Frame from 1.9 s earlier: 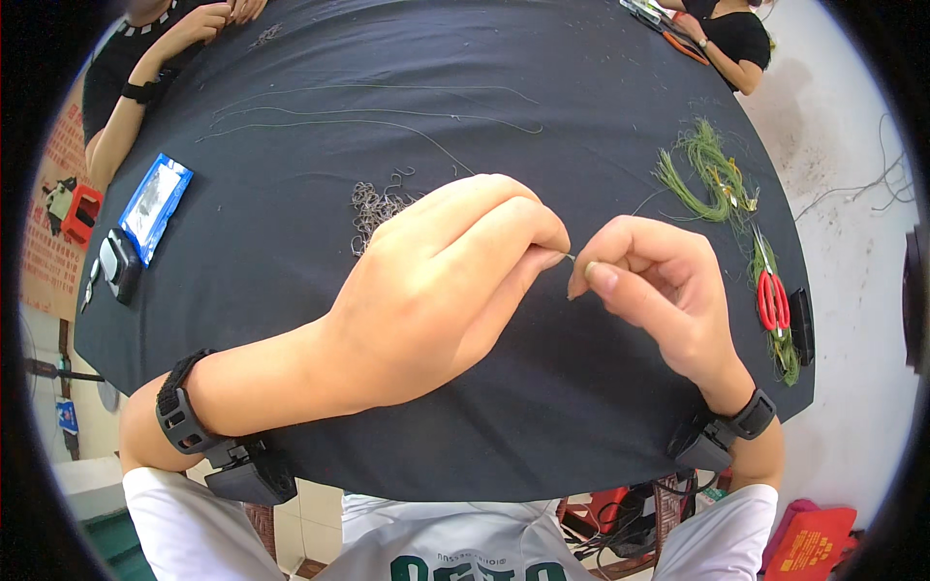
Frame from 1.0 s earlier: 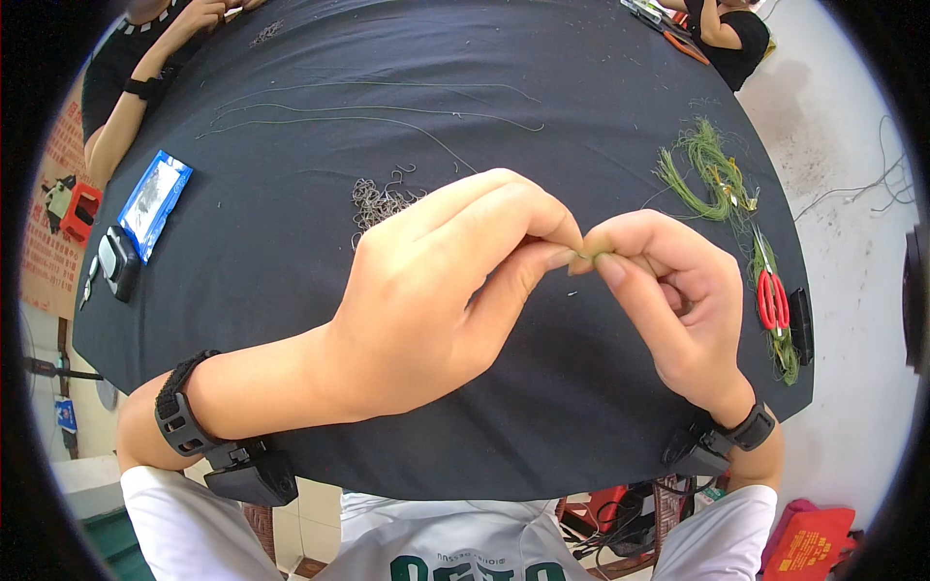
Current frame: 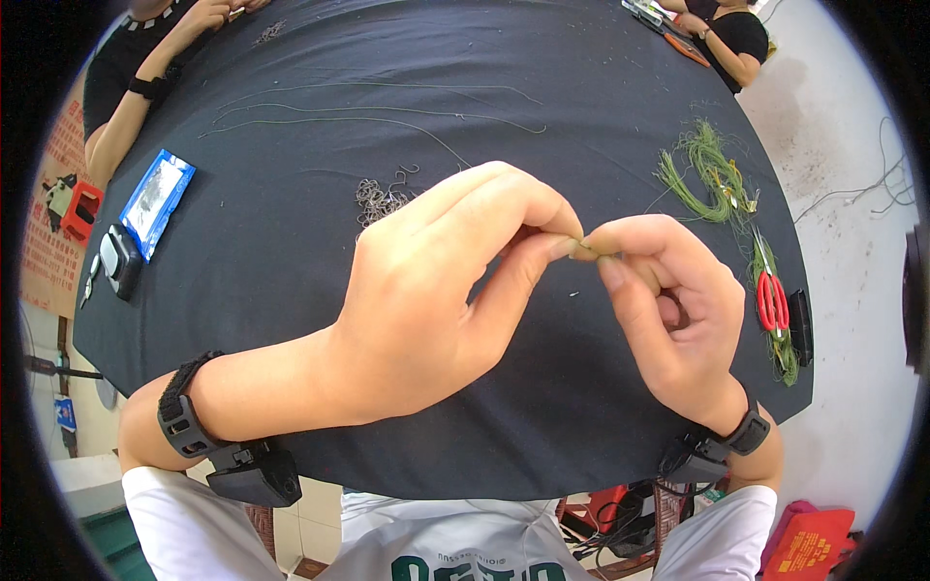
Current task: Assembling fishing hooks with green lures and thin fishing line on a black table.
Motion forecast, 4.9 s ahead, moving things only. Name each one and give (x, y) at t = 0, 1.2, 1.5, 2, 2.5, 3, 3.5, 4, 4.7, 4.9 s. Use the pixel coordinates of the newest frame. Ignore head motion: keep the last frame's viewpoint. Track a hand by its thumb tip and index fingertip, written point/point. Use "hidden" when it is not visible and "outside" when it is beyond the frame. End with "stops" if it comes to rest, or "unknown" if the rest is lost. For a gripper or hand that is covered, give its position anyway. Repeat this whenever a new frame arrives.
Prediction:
thin green fishing line with tied hook: (587, 247) (582, 247) (587, 246) (585, 257) (580, 258) (577, 250) (453, 78) (375, 75) (385, 51) (385, 51)
left hand: (535, 238)/(554, 227) (534, 239)/(551, 223) (538, 236)/(551, 221) (533, 239)/(551, 225) (532, 261)/(553, 241) (540, 249)/(554, 235) (319, 72)/(323, 74) (240, 103)/(237, 103) (251, 106)/(246, 104) (289, 118)/(291, 116)
right hand: (609, 266)/(596, 248) (607, 265)/(599, 251) (618, 258)/(595, 240) (600, 267)/(588, 250) (601, 256)/(588, 243) (585, 266)/(579, 255) (610, 164)/(607, 171) (545, 89)/(544, 89) (690, 218)/(693, 207) (680, 228)/(686, 221)

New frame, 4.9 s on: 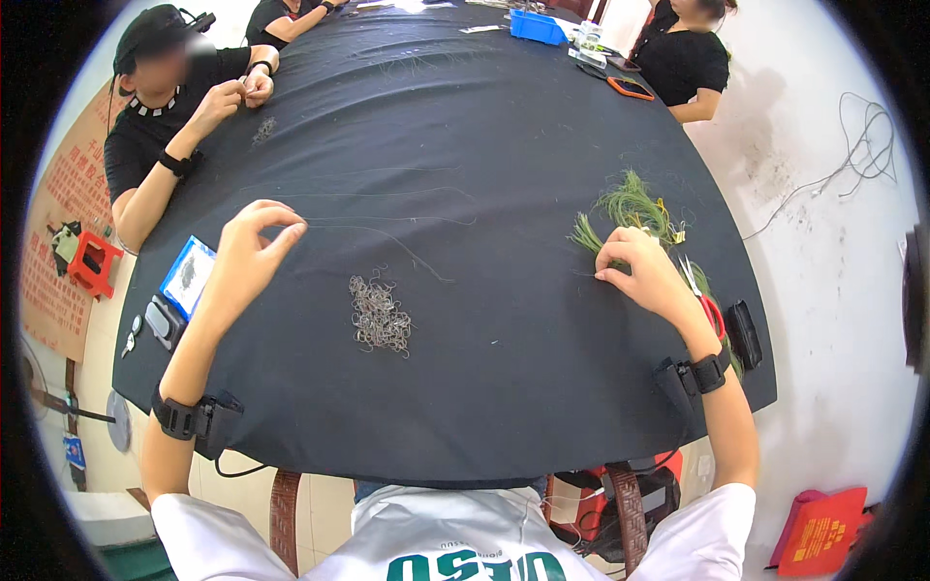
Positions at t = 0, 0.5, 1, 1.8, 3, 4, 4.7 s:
thin green fishing line strand: (584, 275) (518, 302) (518, 305) (532, 286) (590, 358) (465, 419) (471, 426)
bundle of green lines: (631, 215) (631, 215) (631, 215) (607, 245) (634, 233) (628, 229) (628, 229)
left hand: (300, 228)/(300, 224) (486, 308)/(487, 282) (496, 305)/(496, 301) (492, 293)/(492, 297) (405, 400)/(407, 416) (450, 292)/(447, 292) (397, 303)/(398, 290)
right hand: (605, 276)/(609, 269) (541, 302)/(543, 295) (536, 307)/(539, 299) (612, 278)/(608, 262) (659, 238)/(660, 232) (468, 300)/(448, 291) (480, 288)/(473, 297)

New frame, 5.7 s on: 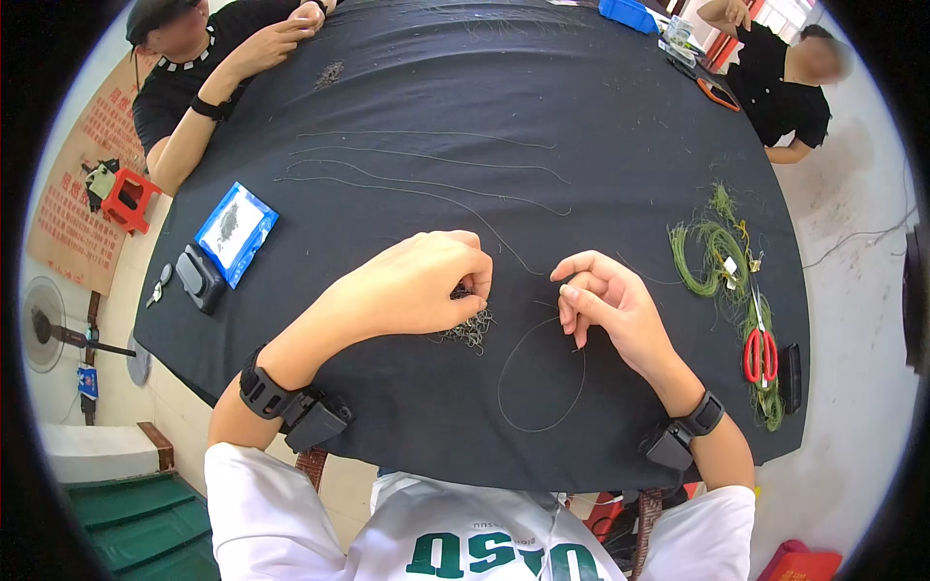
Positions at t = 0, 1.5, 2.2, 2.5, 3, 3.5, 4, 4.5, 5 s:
thin green fishing line strand: (530, 430) (596, 385) (602, 353) (626, 357) stops
small metal fishing hook: hidden (617, 307) (625, 289) (633, 299) (627, 302) (635, 302) (635, 305) (633, 313) (630, 300)
left hand: (475, 303)/(471, 295) (593, 321)/(606, 296) (589, 294)/(611, 272) (595, 296)/(619, 278) (602, 311)/(631, 284) (587, 300)/(620, 278) (591, 301)/(621, 282) unknown
right hand: (568, 285)/(556, 276) (619, 319)/(630, 307) (643, 302)/(647, 281) (651, 303)/(638, 292) (660, 310)/(645, 301) (654, 304)/(650, 296) (656, 306)/(656, 297) (651, 318)/(646, 310) (663, 313)/(649, 304)

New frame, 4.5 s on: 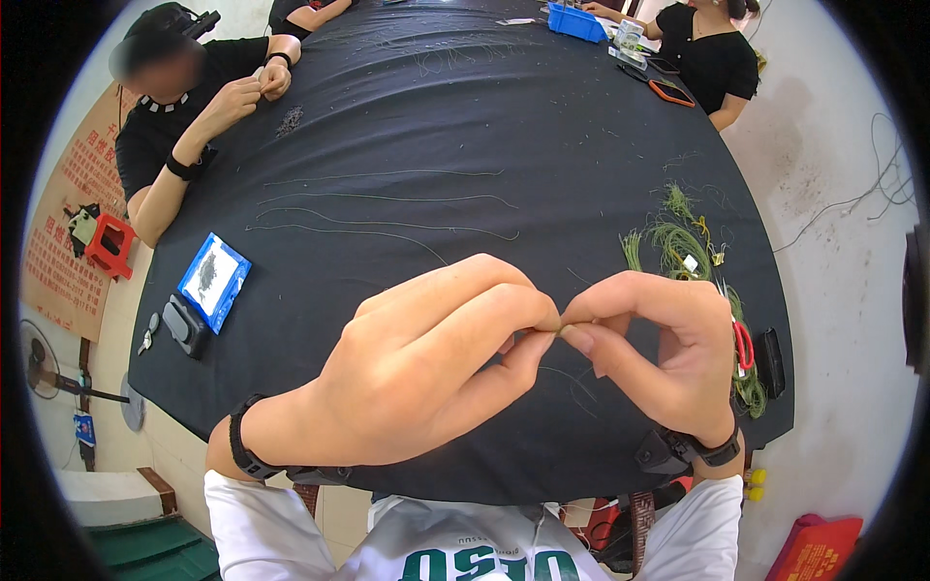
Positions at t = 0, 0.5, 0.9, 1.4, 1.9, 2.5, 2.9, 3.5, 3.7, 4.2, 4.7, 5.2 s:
thin green fishing line strand: (564, 375) (557, 372) (558, 373) (556, 377) (599, 360) (577, 394) (574, 375) (585, 437) (584, 444) (547, 371) (566, 358) (564, 408)
small metal fishing hook: (561, 330) (557, 318) (557, 332) (554, 325) (568, 340) (568, 301) (562, 301) (560, 307) (559, 309) (547, 287) (549, 300) (550, 302)
right hand: (580, 332)/(573, 326) (591, 326)/(577, 319) (575, 334)/(566, 326) (578, 317)/(566, 305) (502, 398)/(500, 383) (573, 303)/(570, 278) (574, 309)/(571, 287) (570, 325)/(575, 297) (568, 311)/(572, 285) (586, 300)/(585, 297) (598, 288)/(593, 279) (568, 314)/(573, 288)

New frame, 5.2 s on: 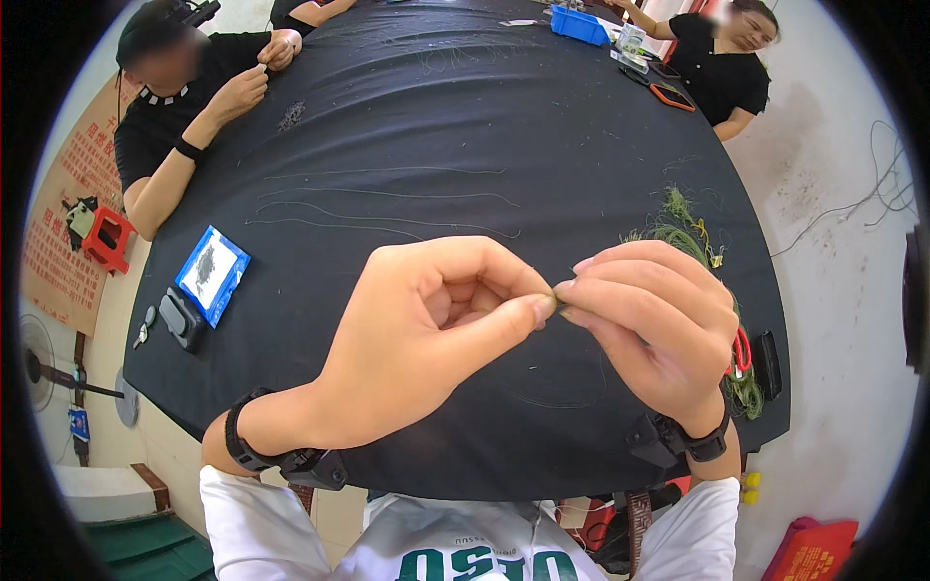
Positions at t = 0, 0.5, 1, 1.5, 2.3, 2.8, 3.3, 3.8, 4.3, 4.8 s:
thin green fishing line strand: (570, 404) (565, 390) (560, 391) (564, 373) (562, 313) (587, 354) (584, 387) (590, 307) (594, 360) (584, 367)
small metal fishing hook: (557, 298) (559, 287) (554, 281) (559, 284) (564, 291) (579, 325) (581, 331) (570, 308) (580, 346) (577, 337)
left hand: (534, 314)/(539, 298) (534, 295)/(537, 288) (525, 290)/(532, 276) (522, 299)/(530, 281) (524, 296)/(541, 281) (537, 326)/(557, 313) (539, 334)/(557, 318) (528, 309)/(546, 296) (537, 341)/(561, 333) (535, 332)/(560, 318)
right hand: (573, 311)/(580, 284) (586, 296)/(581, 277) (577, 297)/(564, 294) (569, 312)/(566, 302) (572, 345)/(579, 327) (607, 300)/(611, 281) (576, 315)/(570, 303) (575, 356)/(564, 322) (606, 319)/(601, 297) (575, 344)/(560, 323)

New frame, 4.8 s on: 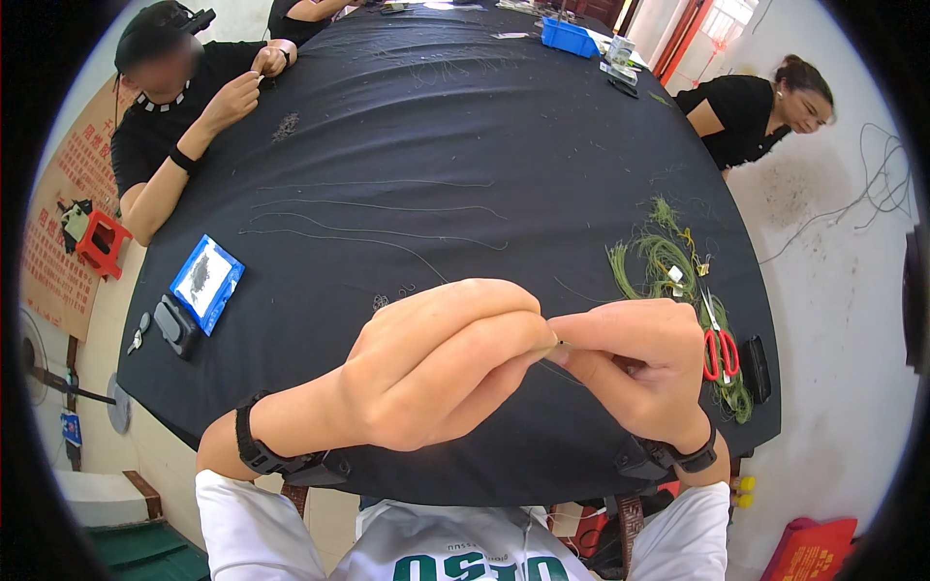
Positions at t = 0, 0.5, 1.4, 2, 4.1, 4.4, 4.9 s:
thin green fishing line strand: (567, 372) (565, 324) (578, 366) (557, 362) (570, 339) (569, 373) (561, 359)
small metal fishing hook: (559, 343) (552, 316) (570, 342) (560, 336) (557, 327) (564, 348) (558, 337)
left hand: (520, 339)/(542, 325) (507, 319)/(529, 308) (530, 345)/(553, 333) (515, 331)/(537, 320) (514, 322)/(535, 315) (519, 341)/(537, 338) (518, 333)/(537, 325)
right hand: (559, 351)/(544, 330) (553, 365)/(546, 343) (590, 321)/(583, 305) (547, 353)/(540, 333) (550, 375)/(542, 351) (602, 363)/(597, 323) (545, 367)/(542, 346)

